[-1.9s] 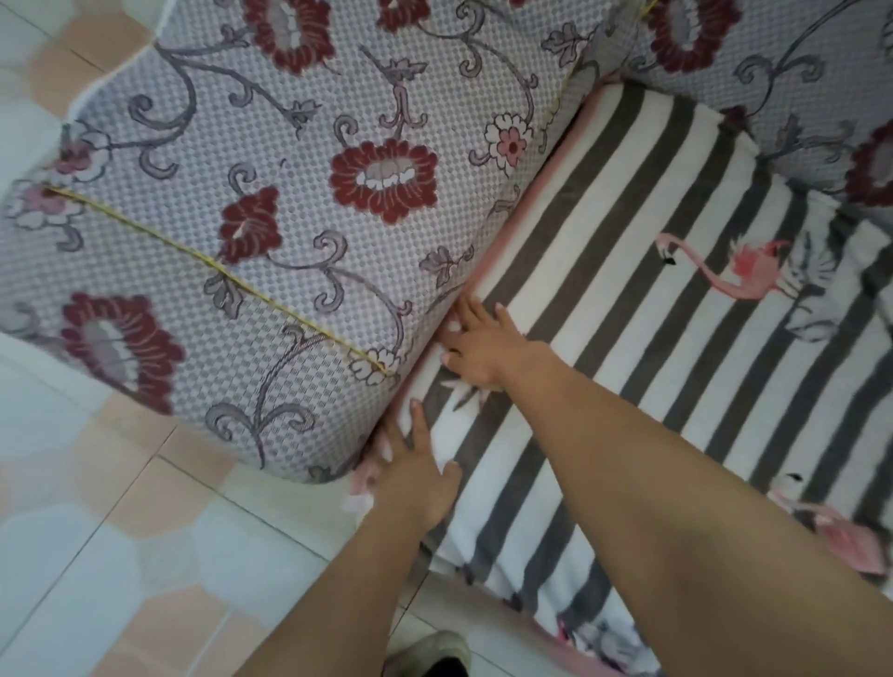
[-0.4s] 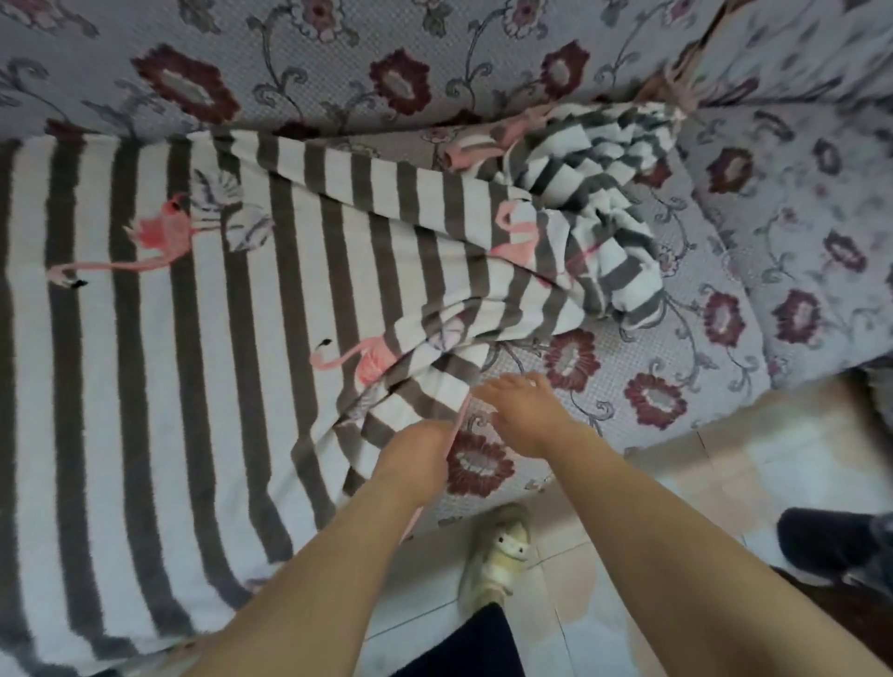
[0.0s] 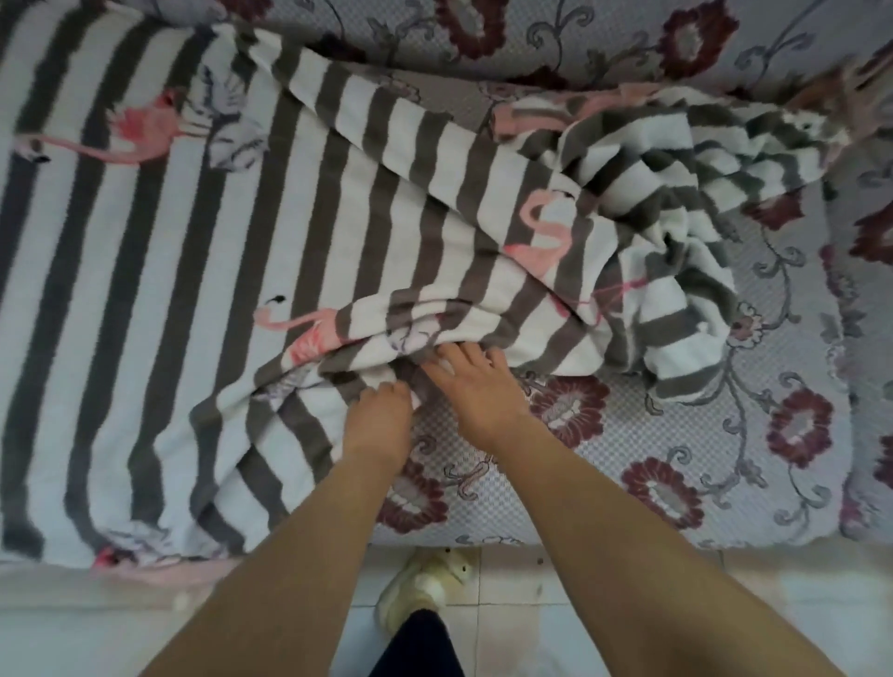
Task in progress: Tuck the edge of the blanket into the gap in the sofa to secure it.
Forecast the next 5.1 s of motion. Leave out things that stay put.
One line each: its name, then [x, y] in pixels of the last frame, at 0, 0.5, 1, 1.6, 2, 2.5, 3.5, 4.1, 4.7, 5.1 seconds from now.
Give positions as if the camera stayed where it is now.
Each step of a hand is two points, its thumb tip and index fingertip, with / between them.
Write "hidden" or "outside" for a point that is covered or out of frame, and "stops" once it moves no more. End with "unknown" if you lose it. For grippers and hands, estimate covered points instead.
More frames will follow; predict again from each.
striped flamingo blanket: [335, 265] [338, 311] [309, 295] [516, 236] [589, 266] [568, 285] [758, 256] [632, 277] [628, 295] [694, 269]
left hand: [389, 418]/[394, 393] [433, 606]/[440, 578] [434, 489]/[456, 449] [685, 237]/[706, 174] [595, 223]/[582, 216] [621, 230]/[626, 173] outside [684, 255]/[743, 280] [675, 270]/[662, 234] [822, 154]/[796, 91]
right hand: [467, 399]/[425, 356] [499, 506]/[507, 520] [562, 453]/[524, 441] [721, 299]/[730, 275] [697, 338]/[674, 322] [657, 289]/[640, 290] outside [776, 234]/[769, 155] [756, 269]/[735, 217] [853, 279]/[829, 275]

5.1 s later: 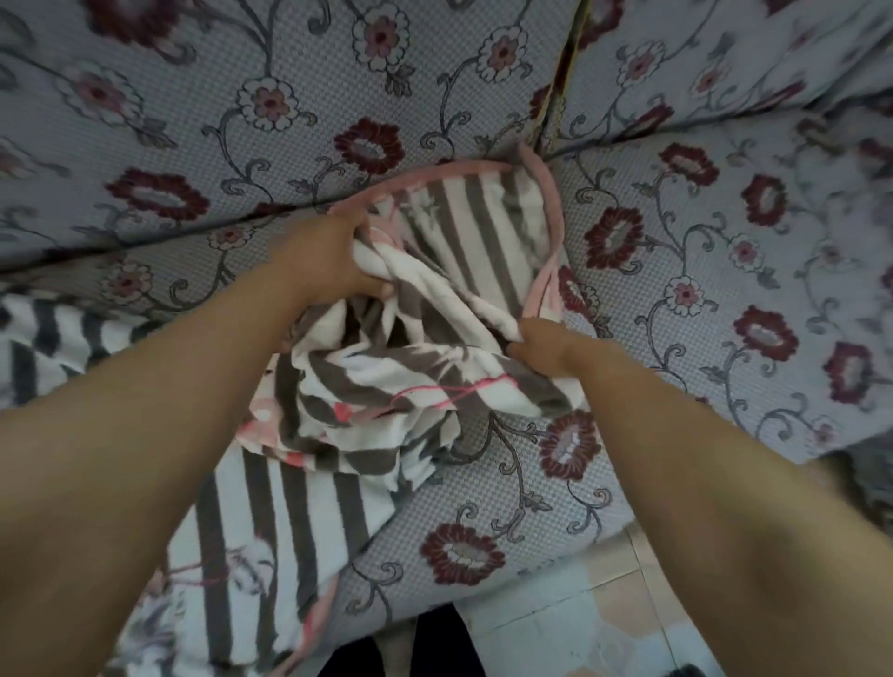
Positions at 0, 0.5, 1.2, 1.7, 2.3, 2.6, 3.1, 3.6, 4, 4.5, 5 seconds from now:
striped flamingo blanket: [349, 405] [393, 375] [708, 248] [541, 266] [591, 234] [584, 237] [659, 282] [618, 280] [629, 272] [597, 282] [710, 334]
left hand: [394, 295]/[364, 245] outside [850, 56]/[861, 29] [671, 353]/[659, 326] [684, 236]/[699, 251] [666, 243]/[664, 251] [805, 382]/[777, 355] [750, 402]/[737, 382] [682, 297]/[678, 283] [691, 366]/[681, 341] outside
right hand: [508, 348]/[508, 338] [747, 298]/[746, 302] outside [726, 316]/[737, 291] [675, 326]/[669, 331] [703, 317]/[690, 310] outside [767, 395]/[765, 404] [780, 374]/[778, 363] [757, 345]/[749, 349] outside

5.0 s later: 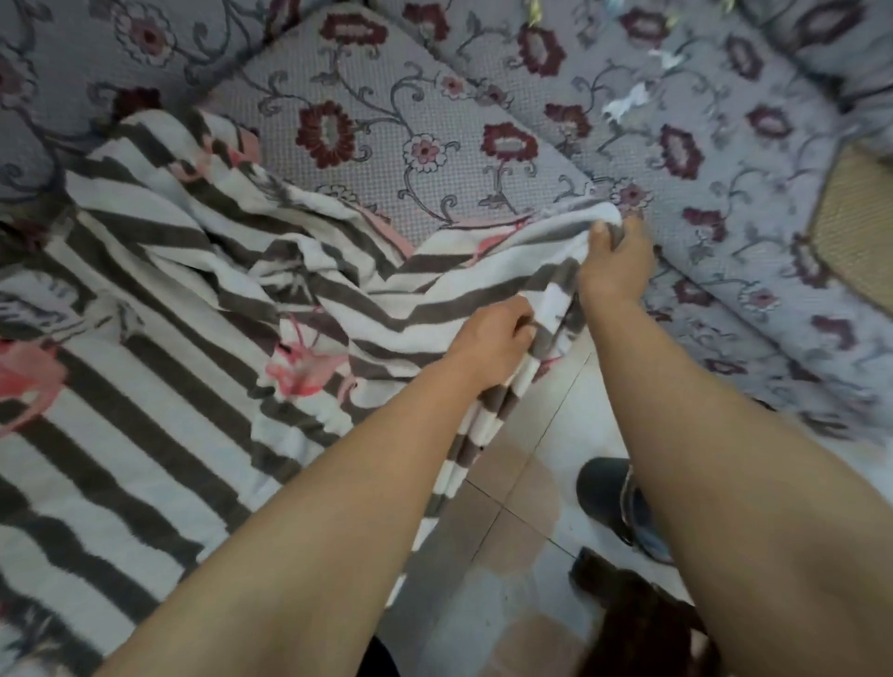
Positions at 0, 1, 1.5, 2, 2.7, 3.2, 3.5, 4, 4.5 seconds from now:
striped flamingo blanket: [237, 384] [12, 564] outside outside outside outside outside outside outside
left hand: [528, 326]/[527, 327] outside outside outside outside outside outside outside outside
right hand: [607, 218]/[604, 229] outside outside outside outside outside outside outside outside

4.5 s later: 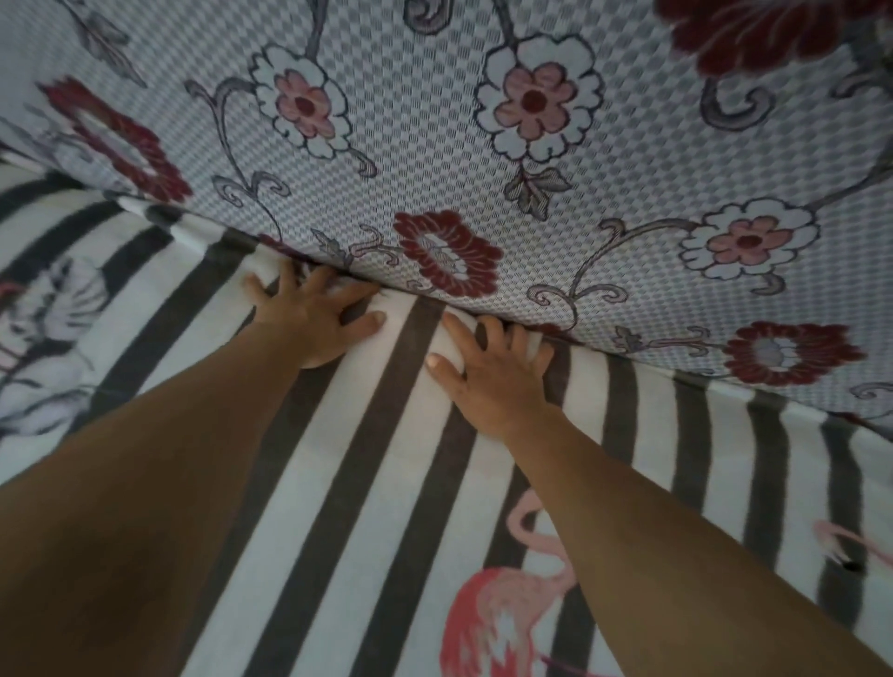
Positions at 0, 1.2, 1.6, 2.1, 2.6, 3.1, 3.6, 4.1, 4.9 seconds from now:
striped flamingo blanket: [391, 468] [285, 451] [508, 499] [508, 499] outside outside outside outside outside
left hand: [384, 316]/[373, 278] [272, 324]/[265, 271] [493, 472]/[504, 419] outside outside outside outside outside outside
right hand: [433, 353]/[448, 311] [323, 326]/[326, 282] [666, 491]/[643, 446] outside outside outside outside outside outside

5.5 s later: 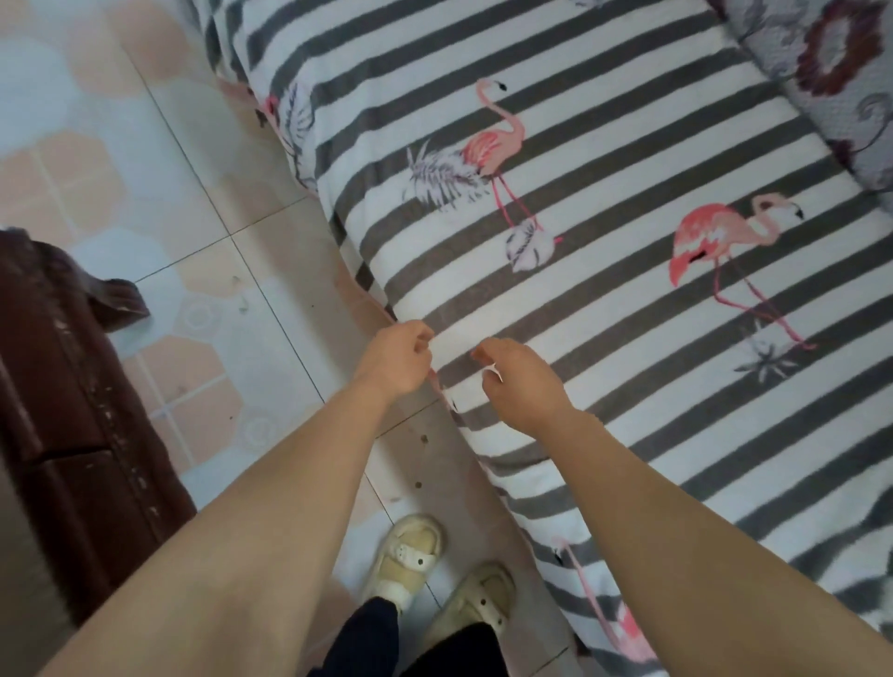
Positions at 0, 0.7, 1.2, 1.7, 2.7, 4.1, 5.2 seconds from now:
striped flamingo blanket: [614, 279] [454, 91] [416, 51] outside outside [612, 386] [612, 386]
left hand: [418, 347]/[430, 334] [285, 156]/[289, 152] [286, 154]/[294, 160] [212, 58]/[203, 51] outside [309, 22]/outside [818, 443]/[850, 426]
right hand: [493, 367]/[474, 352] [333, 146]/[320, 143] [311, 124]/[306, 126] [287, 81]/[278, 78] [270, 12]/outside [363, 72]/[367, 47] [855, 523]/[868, 479]

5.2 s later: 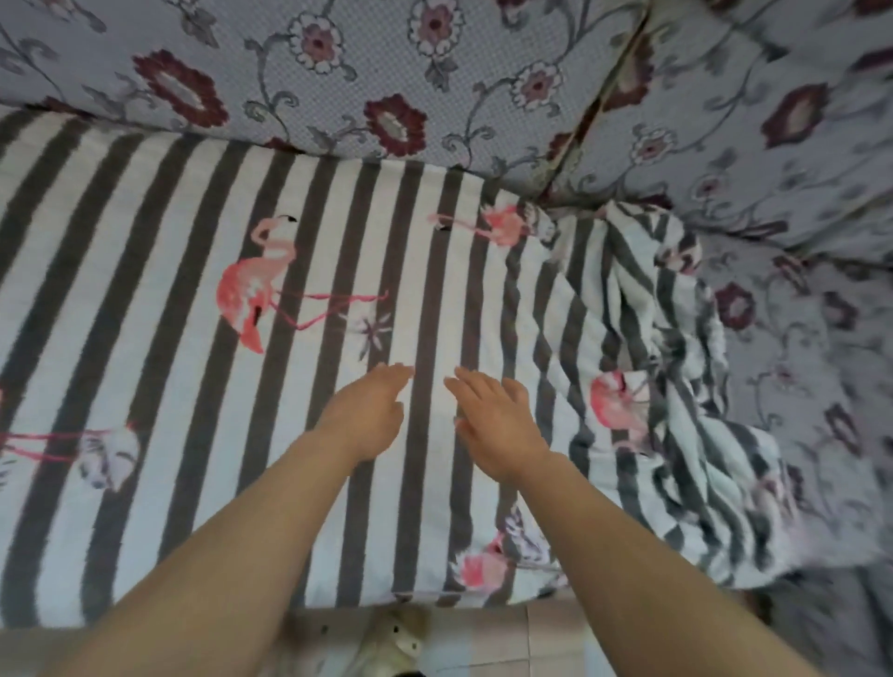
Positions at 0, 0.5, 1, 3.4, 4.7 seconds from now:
striped flamingo blanket: [391, 349] [391, 349] [391, 349] [844, 399] [715, 354]
left hand: [397, 397]/[409, 359] [501, 363]/[518, 334] [708, 376]/[715, 354] [885, 293]/[873, 280] [721, 279]/[726, 247]
right hand: [460, 413]/[446, 376] [569, 412]/[560, 377] [740, 437]/[737, 408] outside [768, 297]/[763, 289]

